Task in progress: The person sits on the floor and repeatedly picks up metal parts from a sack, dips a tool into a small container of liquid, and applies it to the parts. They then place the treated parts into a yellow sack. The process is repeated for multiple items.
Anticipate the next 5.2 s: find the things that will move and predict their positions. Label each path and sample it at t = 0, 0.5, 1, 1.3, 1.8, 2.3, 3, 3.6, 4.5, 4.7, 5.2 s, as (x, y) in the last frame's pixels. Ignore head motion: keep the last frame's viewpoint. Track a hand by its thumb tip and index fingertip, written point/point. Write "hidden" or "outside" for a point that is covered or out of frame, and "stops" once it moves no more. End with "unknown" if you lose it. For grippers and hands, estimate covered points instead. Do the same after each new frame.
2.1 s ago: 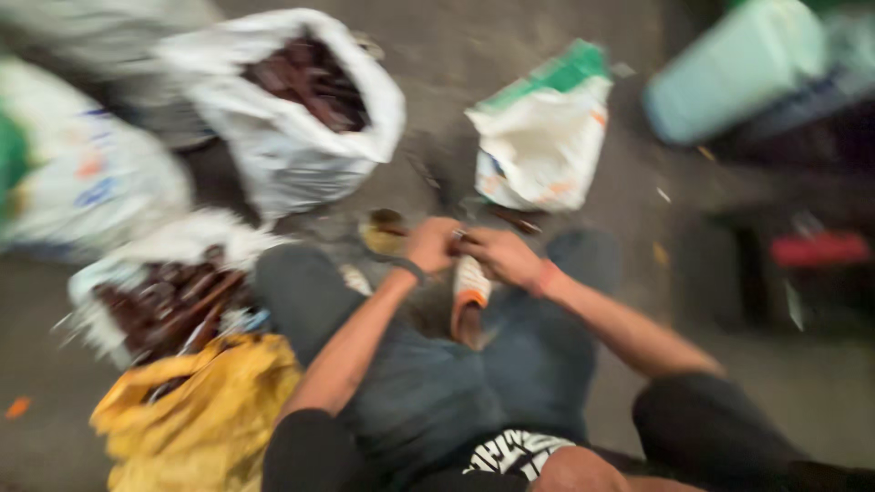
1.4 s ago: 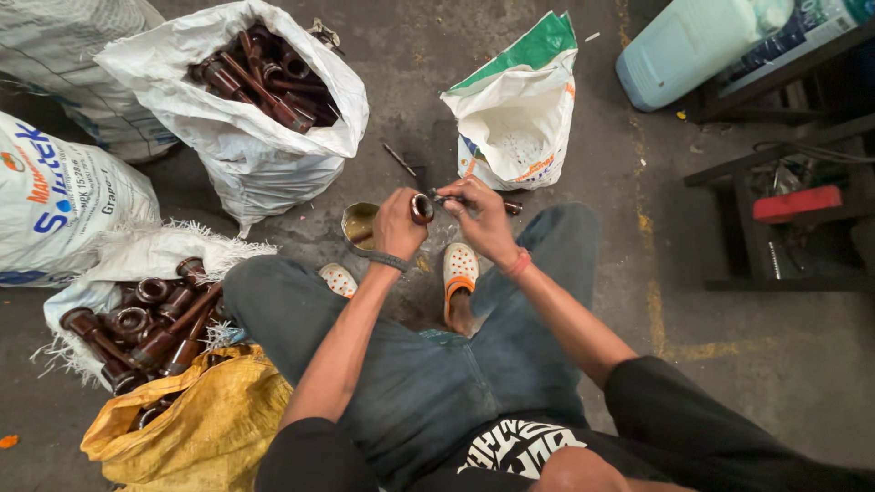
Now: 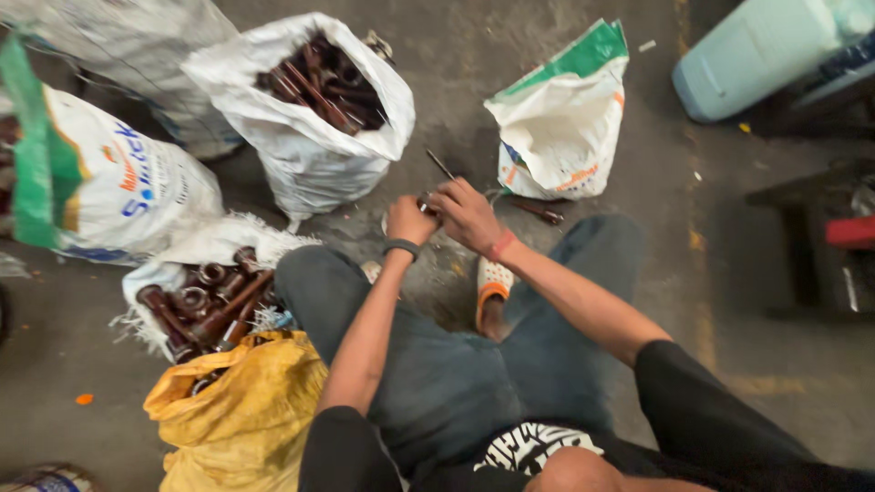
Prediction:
brown metal shaft with flared end: (424, 206) (386, 219) (411, 219) (395, 211) (407, 220) (418, 221) (416, 213) (406, 215) (422, 207) (412, 208) (358, 203)
small metal hand tool: hidden (458, 194) (412, 172) (427, 178) (402, 169) (413, 173) (439, 177) (451, 182) (443, 213) (440, 221) (460, 239)
left hand: (435, 210)/(425, 209) (411, 197)/(406, 186) (401, 168)/(420, 178) (372, 165)/(410, 175) (388, 168)/(412, 178) (390, 166)/(423, 184) (402, 168)/(416, 176) (379, 170)/(425, 164) (442, 205)/(434, 193) (425, 205)/(416, 196) (372, 194)/(365, 195)
right hand: (442, 215)/(430, 200) (463, 196)/(447, 186) (430, 196)/(416, 180) (437, 190)/(431, 180) (423, 192)/(406, 175) (434, 191)/(415, 177) (442, 179)/(437, 170) (446, 181)/(444, 176) (450, 213)/(443, 201) (454, 220)/(447, 216) (471, 291)/(467, 285)

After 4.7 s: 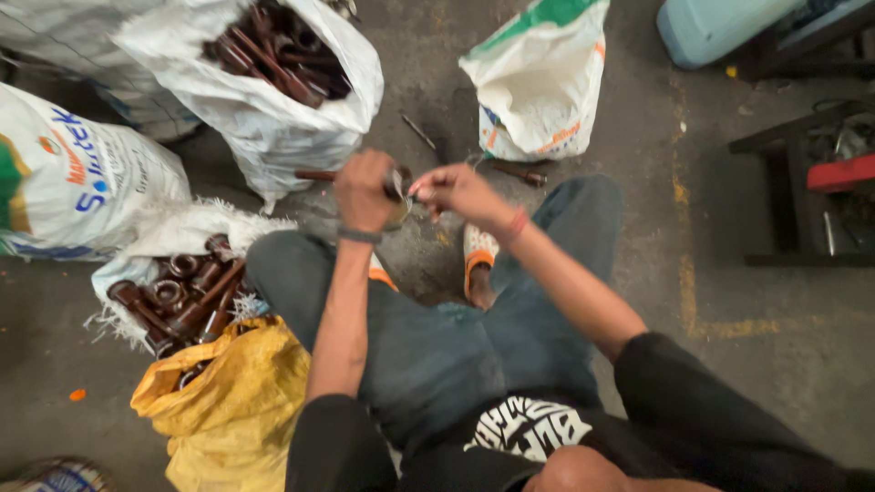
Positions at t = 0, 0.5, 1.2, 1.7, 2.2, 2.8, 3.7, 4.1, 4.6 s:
brown metal shaft with flared end: (383, 182) (328, 179) (275, 59) hidden hidden hidden hidden hidden hidden
brown metal shaft with flared end: (520, 174) (520, 174) (520, 174) (520, 174) (520, 174) (494, 159) (399, 105) (303, 110) (267, 98)
small metal hand tool: (413, 194) (436, 211) (460, 228) (459, 222) hidden hidden hidden (412, 199) (403, 199)
left hand: (396, 177)/(386, 169) (343, 168)/(335, 169) (316, 82)/(305, 49) (291, 53)/(272, 26) (450, 149)/(448, 134) (513, 184)/(515, 178) (432, 123)/(409, 96) (326, 102)/(304, 95) (300, 87)/(279, 87)
right hand: (427, 193)/(419, 189) (454, 261)/(449, 256) (456, 232)/(451, 229) (456, 226)/(454, 220) (460, 188)/(459, 188) (400, 300)/(398, 304) (421, 209)/(417, 208) (420, 197)/(418, 195) (390, 198)/(393, 198)

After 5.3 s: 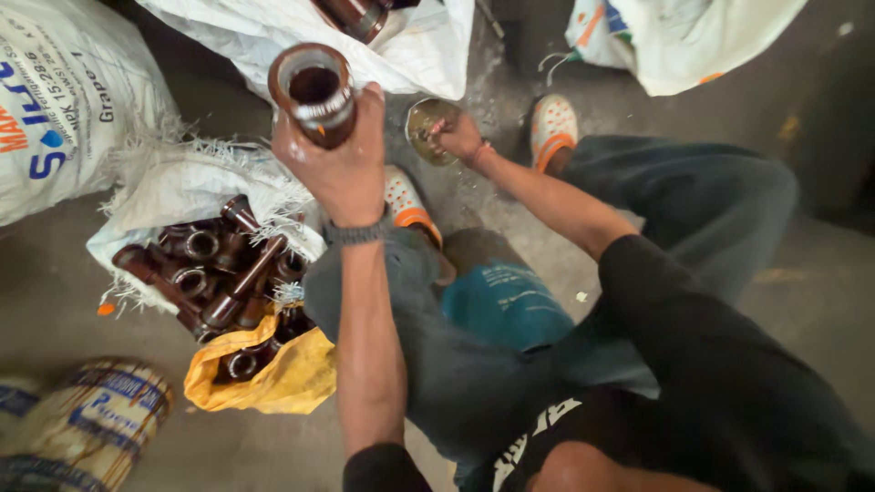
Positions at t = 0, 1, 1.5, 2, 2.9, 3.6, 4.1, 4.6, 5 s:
brown metal shaft with flared end: (317, 98) (315, 226) (311, 253) (421, 230) (494, 276) (471, 278) (483, 282) (501, 272) (500, 303)
small metal hand tool: (435, 130) (550, 254) (530, 215) (517, 188) hidden hidden (547, 239) hidden hidden
left hand: (370, 86)/(344, 87) (352, 167)/(339, 172) (355, 193)/(336, 195) (449, 190)/(422, 166) (497, 225)/(484, 212) (507, 237)/(516, 224) (524, 231)/(530, 231) (536, 242)/(545, 235) (544, 261)/(546, 258)
right hand: (433, 129)/(435, 129) (560, 258)/(554, 250) (548, 162)/(539, 153) (523, 197)/(510, 178) (499, 243)/(491, 232) (544, 261)/(536, 252) (547, 238)/(543, 249) (569, 262)/(560, 261) (569, 286)/(559, 282)

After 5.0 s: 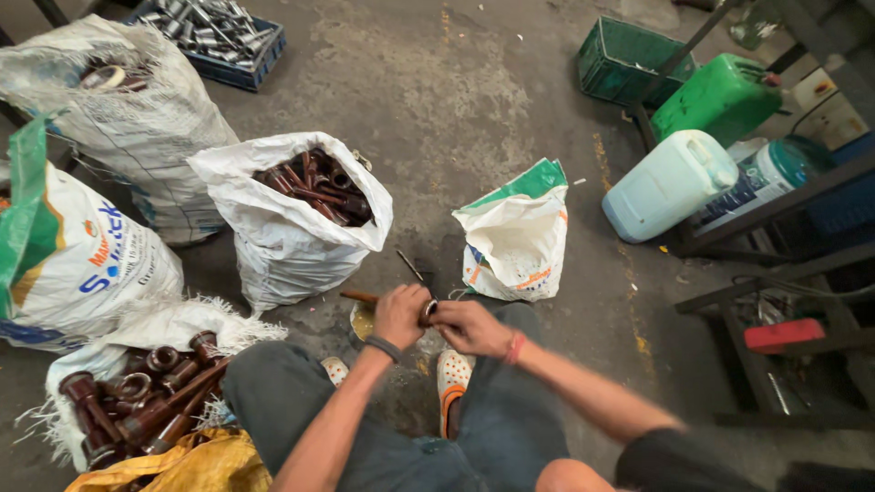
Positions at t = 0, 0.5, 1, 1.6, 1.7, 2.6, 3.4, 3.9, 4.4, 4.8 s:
brown metal shaft with flared end: (392, 305) (382, 299) (384, 305) (384, 333) (380, 334) (409, 306) (412, 325) (410, 313) (411, 320) (412, 321)
small metal hand tool: hidden hidden (433, 299) hidden hidden hidden hidden (434, 282) (423, 281) (423, 280)
left hand: (427, 313)/(426, 303) (420, 300)/(417, 298) (421, 303)/(417, 297) (414, 311)/(408, 304) (413, 312)/(408, 306) (423, 318)/(409, 311) (432, 308)/(425, 303) (405, 269)/(424, 285) (412, 266)/(420, 291) (402, 269)/(424, 286)
right hand: (442, 321)/(438, 325) (438, 314)/(432, 314) (450, 297)/(436, 292) (426, 304)/(421, 296) (421, 308)/(415, 300) (429, 314)/(414, 302) (446, 307)/(439, 299) (441, 295)/(438, 285) (436, 298)/(426, 289) (442, 297)/(429, 288)

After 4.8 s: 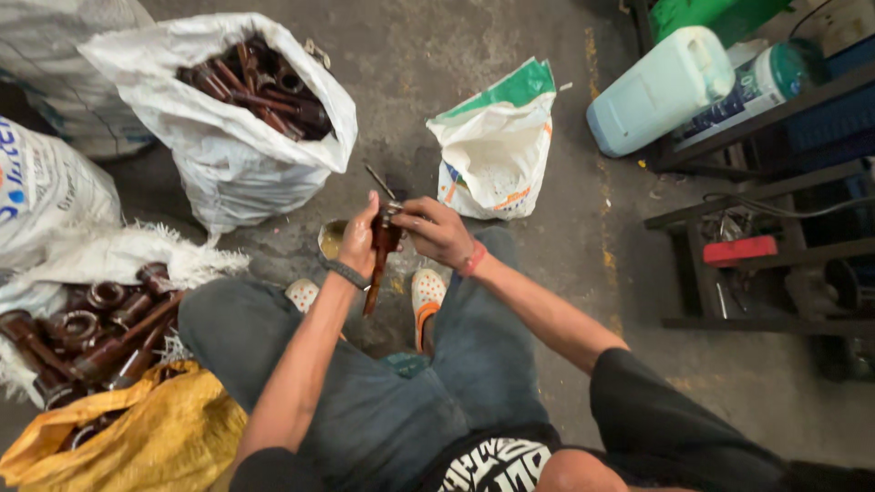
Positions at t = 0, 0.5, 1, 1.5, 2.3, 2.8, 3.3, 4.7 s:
brown metal shaft with flared end: (383, 249) (384, 217) (353, 211) (228, 99) (260, 116) hidden hidden hidden
small metal hand tool: (394, 206) (393, 208) (415, 183) (408, 172) (406, 194) hidden hidden hidden
white sack of brown metal parts: (235, 116) (235, 116) (235, 116) (235, 116) (235, 116) (235, 116) (267, 118) (250, 68)
left hand: (369, 192)/(396, 210) (376, 188)/(375, 193) (343, 170)/(346, 181) (221, 83)/(181, 74) (262, 138)/(234, 99) (212, 144)/(162, 160) (235, 199)/(233, 207) (253, 129)/(247, 142)
right hand: (415, 225)/(400, 216) (400, 213)/(397, 217) (422, 185)/(418, 184) (413, 172)/(408, 171) (410, 195)/(407, 192) (367, 123)/(370, 126) (340, 51)/(342, 62) outside

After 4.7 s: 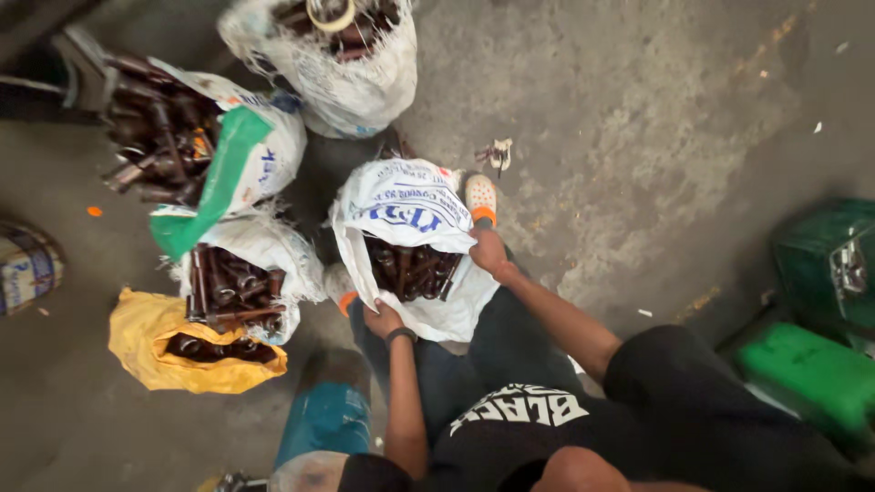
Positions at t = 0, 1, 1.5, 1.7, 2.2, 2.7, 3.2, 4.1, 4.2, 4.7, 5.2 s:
white sack of brown metal parts: (414, 249) (392, 222) (358, 195) (384, 201) (405, 198) (383, 212) (400, 210) (400, 210) (400, 210) (400, 210) hidden
left hand: (378, 298)/(371, 293) (356, 286)/(353, 284) (316, 260)/(312, 256) (323, 259)/(327, 270) (363, 262)/(364, 264) (304, 388)/(305, 377) outside (245, 464)/(247, 464) (240, 429)/(235, 434) (171, 357)/(132, 355) (165, 342)/(160, 334)
right hand: (475, 242)/(471, 224) (444, 201)/(439, 181) (363, 138)/(352, 121) (404, 146)/(399, 136) (446, 160)/(451, 154) (387, 258)/(385, 242) (400, 325)/(411, 310) (305, 318)/(308, 326) (296, 317)/(296, 324) (263, 361)/(268, 363) (279, 374)/(282, 367)

